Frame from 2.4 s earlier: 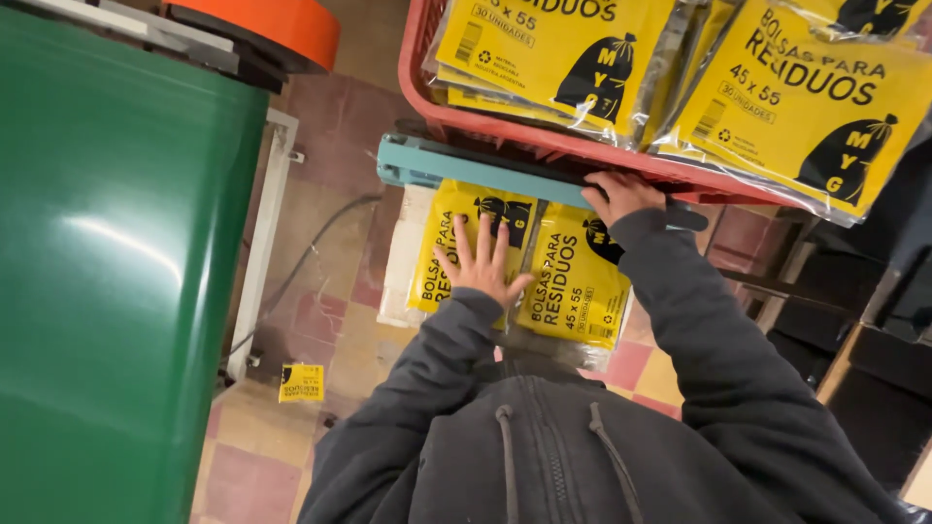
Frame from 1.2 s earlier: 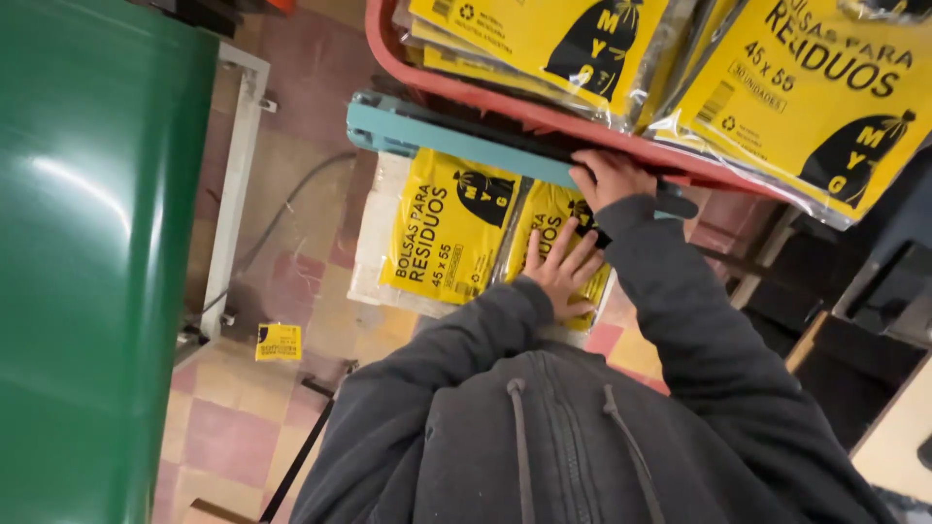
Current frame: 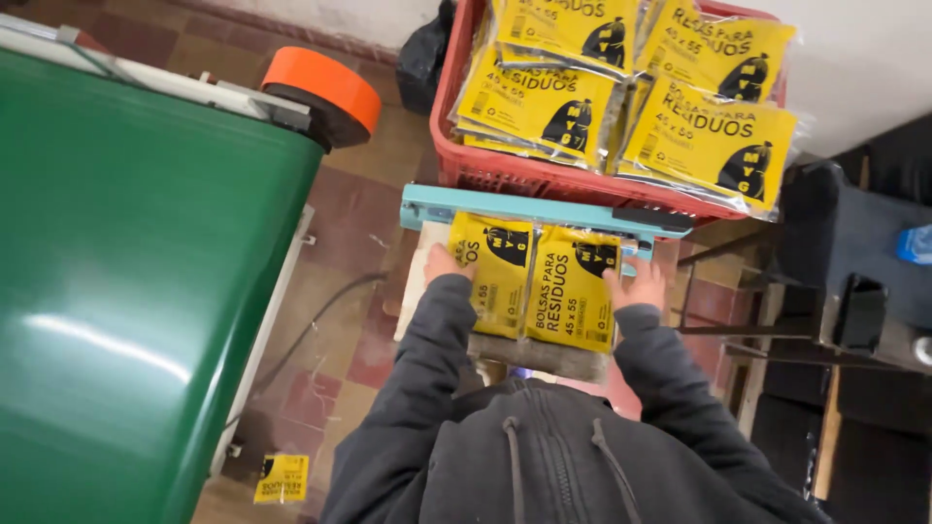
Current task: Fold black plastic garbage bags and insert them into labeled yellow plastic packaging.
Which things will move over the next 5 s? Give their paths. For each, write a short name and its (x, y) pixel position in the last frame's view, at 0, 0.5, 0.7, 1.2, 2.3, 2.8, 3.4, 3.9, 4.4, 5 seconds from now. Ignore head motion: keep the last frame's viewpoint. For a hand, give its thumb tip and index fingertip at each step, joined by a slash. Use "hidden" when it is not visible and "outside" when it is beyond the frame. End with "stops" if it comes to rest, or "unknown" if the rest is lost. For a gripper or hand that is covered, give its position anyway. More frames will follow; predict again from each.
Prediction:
yellow garbage bag package: (488, 274) (504, 295) (497, 267) (491, 242) (526, 91) (542, 82) hidden hidden hidden hidden
yellow garbage bag package: (574, 288) (594, 313) (528, 317) (555, 230) (561, 8) (552, 6) hidden hidden hidden hidden
stack of black garbage bags: hidden (87, 242) (87, 242) (87, 242) (87, 242) (87, 242) (86, 257) outside (126, 262) (105, 278)
left hand: (478, 265)/(445, 249) (477, 283)/(468, 278) (502, 295)/(487, 280) (534, 218)/(535, 171) (584, 113)/(565, 53) (402, 228)/(364, 187) (243, 351)/(181, 331) (90, 381)/(90, 376) (115, 332)/(107, 331) (99, 335)/(97, 339)
right hand: (605, 270)/(623, 261) (612, 317)/(611, 300) (553, 311)/(555, 299) (567, 234)/(575, 183) (529, 38)/(523, 12) (420, 62)/(418, 47) (259, 205)/(282, 177) (206, 196)/(197, 183) (78, 181)/(44, 148) (165, 234)/(132, 236)

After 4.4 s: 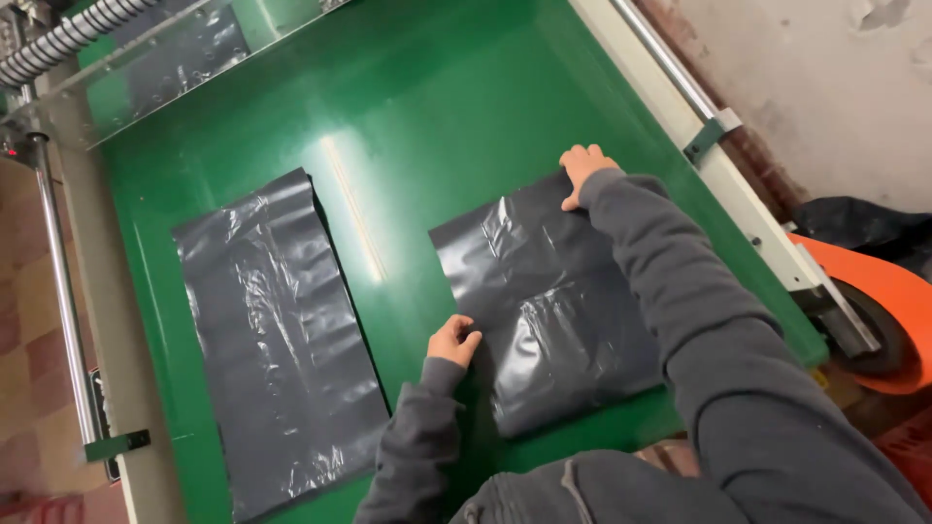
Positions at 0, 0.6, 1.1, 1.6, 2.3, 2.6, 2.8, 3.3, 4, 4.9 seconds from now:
stack of black garbage bags: (550, 306) (560, 340) (574, 358) (603, 356) (604, 336) stops
stack of black garbage bags: (280, 346) (280, 346) (280, 346) (280, 346) (280, 346) (274, 333) (275, 338) (338, 363) (367, 335) (366, 388)
left hand: (478, 331)/(469, 319) (466, 322)/(459, 320) (536, 433)/(527, 392) (576, 369)/(578, 374) (436, 402)/(396, 371) (371, 481)/(330, 438) (344, 480)/(317, 451) (285, 434)/(281, 425) (291, 376)/(285, 378) (343, 469)/(340, 461)
right hand: (562, 202)/(564, 158) (647, 359)/(624, 342) (608, 386)/(606, 364) (595, 426)/(579, 404) (515, 385)/(511, 371) (385, 385)/(395, 398) (369, 401)/(393, 411) (459, 306)/(481, 337) (361, 265)/(355, 246) (364, 471)/(342, 443)

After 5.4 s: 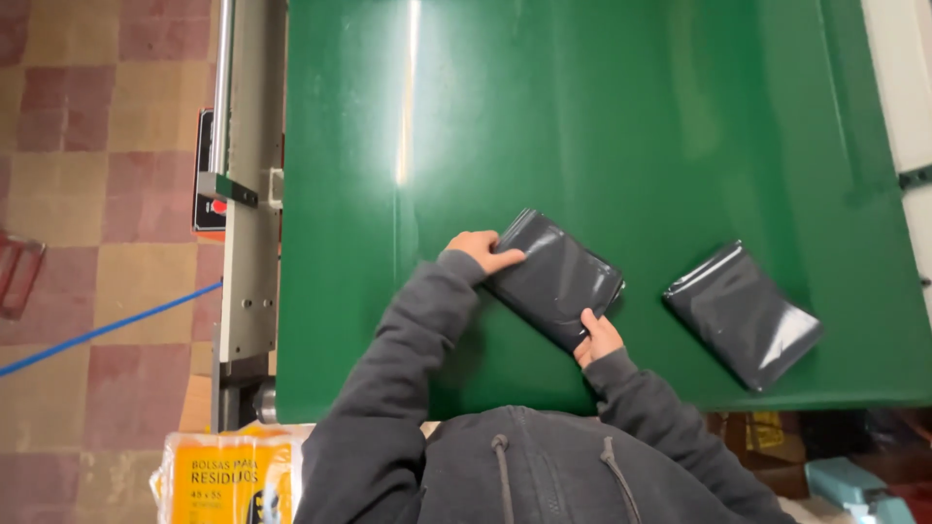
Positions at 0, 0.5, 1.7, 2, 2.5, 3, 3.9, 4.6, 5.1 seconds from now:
stack of black garbage bags: (553, 279) (525, 317) (565, 349) (590, 379) (516, 374) (503, 376) (495, 366) hidden hidden
yellow labeled packaging sleeve: (233, 480) (233, 480) (353, 339) (462, 260) (440, 271) (430, 274) (447, 276) (307, 435) (433, 324)
left hand: (516, 247)/(499, 250) (469, 352)/(456, 338) (403, 345)/(399, 344) (492, 320)/(480, 305) (497, 320)/(483, 299) (496, 304)/(497, 297) (428, 346)/(422, 345) (339, 481)/(334, 478) (297, 485)/(286, 485)
right hand: (587, 311)/(581, 308) (536, 298)/(533, 264) (590, 334)/(582, 314) (623, 363)/(612, 341) (544, 356)/(538, 332) (508, 353)/(508, 324) (527, 309)/(533, 318) (404, 320)/(421, 348) (532, 277)/(535, 286)

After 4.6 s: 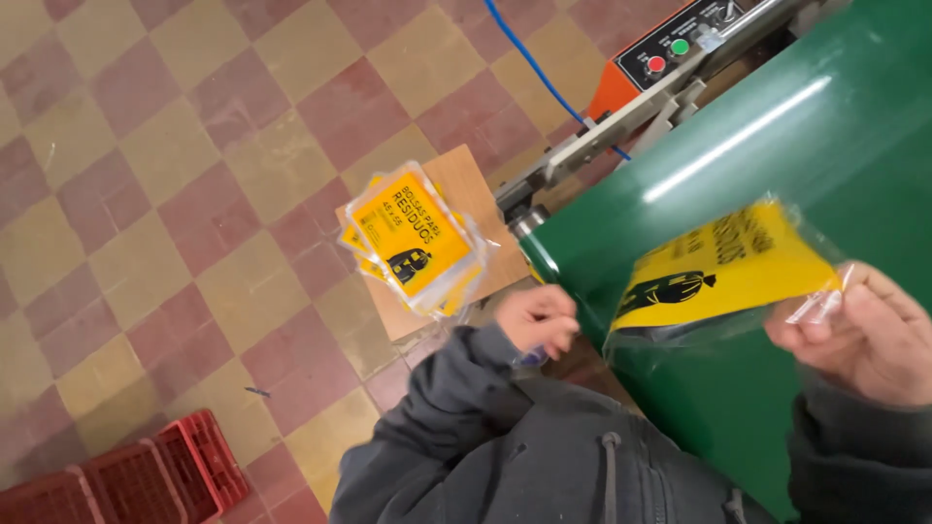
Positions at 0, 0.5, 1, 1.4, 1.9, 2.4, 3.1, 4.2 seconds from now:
yellow labeled packaging sleeve: (721, 274) (705, 302) (716, 308) stops
yellow labeled packaging sleeve: (414, 233) (409, 228) (422, 226) (884, 366) (911, 430) outside outside outside
left hand: (566, 314)/(560, 309) (436, 276)/(430, 268) (427, 239)/(432, 230) (859, 430)/(858, 424) (851, 499)/(856, 483) (896, 517)/(910, 506) outside/(930, 522) (811, 504)/(813, 496)
right hand: (859, 287)/(842, 318) (811, 364)/(802, 372) outside outside outside outside outside/(857, 511) outside

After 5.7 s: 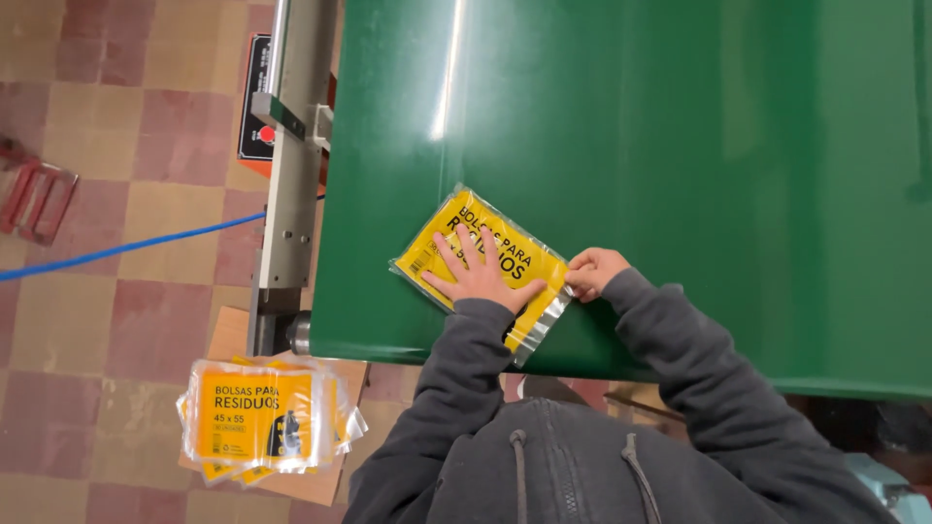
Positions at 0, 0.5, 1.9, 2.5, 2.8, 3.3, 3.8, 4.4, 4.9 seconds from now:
teal heat sealer arm: (891, 488) (891, 488) (891, 488) (891, 488) (891, 488) (891, 488) (891, 488) outside outside
yellow labeled packaging sleeve: (484, 269) (490, 265) outside outside outside outside outside outside outside
left hand: (542, 284)/(480, 226) (543, 287)/(488, 230) outside outside/(808, 508) outside/(806, 507) (846, 512)/(818, 494) (855, 518)/(826, 497) outside outside
right hand: (571, 270)/(573, 269) (572, 277)/(576, 277) outside outside outside outside outside outside outside

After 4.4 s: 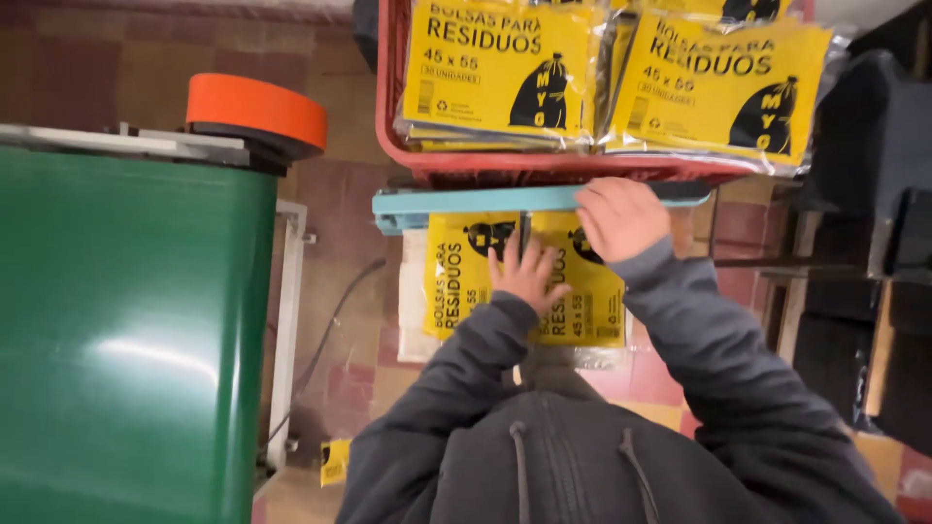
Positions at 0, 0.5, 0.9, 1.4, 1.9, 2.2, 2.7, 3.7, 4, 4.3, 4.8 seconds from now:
teal heat sealer arm: (542, 198) (528, 206) (519, 210) (521, 210) (522, 213) (523, 214) (520, 214) (524, 202) (542, 196) stops
left hand: (565, 286)/(549, 244) (569, 280)/(555, 235) (562, 283)/(545, 238) (525, 293)/(493, 249) (532, 299)/(495, 252) (533, 300)/(495, 251) (616, 309)/(601, 250) (468, 282)/(424, 251) (467, 274)/(443, 262) (481, 289)/(466, 275) (482, 315)/(480, 292)
right hand: (582, 209)/(582, 195) (567, 202)/(566, 192) (562, 202)/(564, 192) (562, 202)/(564, 190) (562, 203)/(566, 192) (563, 204)/(566, 192) (563, 202)/(566, 190) (562, 209)/(565, 197) (594, 268)/(615, 257) (599, 287)/(608, 275) (607, 316)/(594, 294)

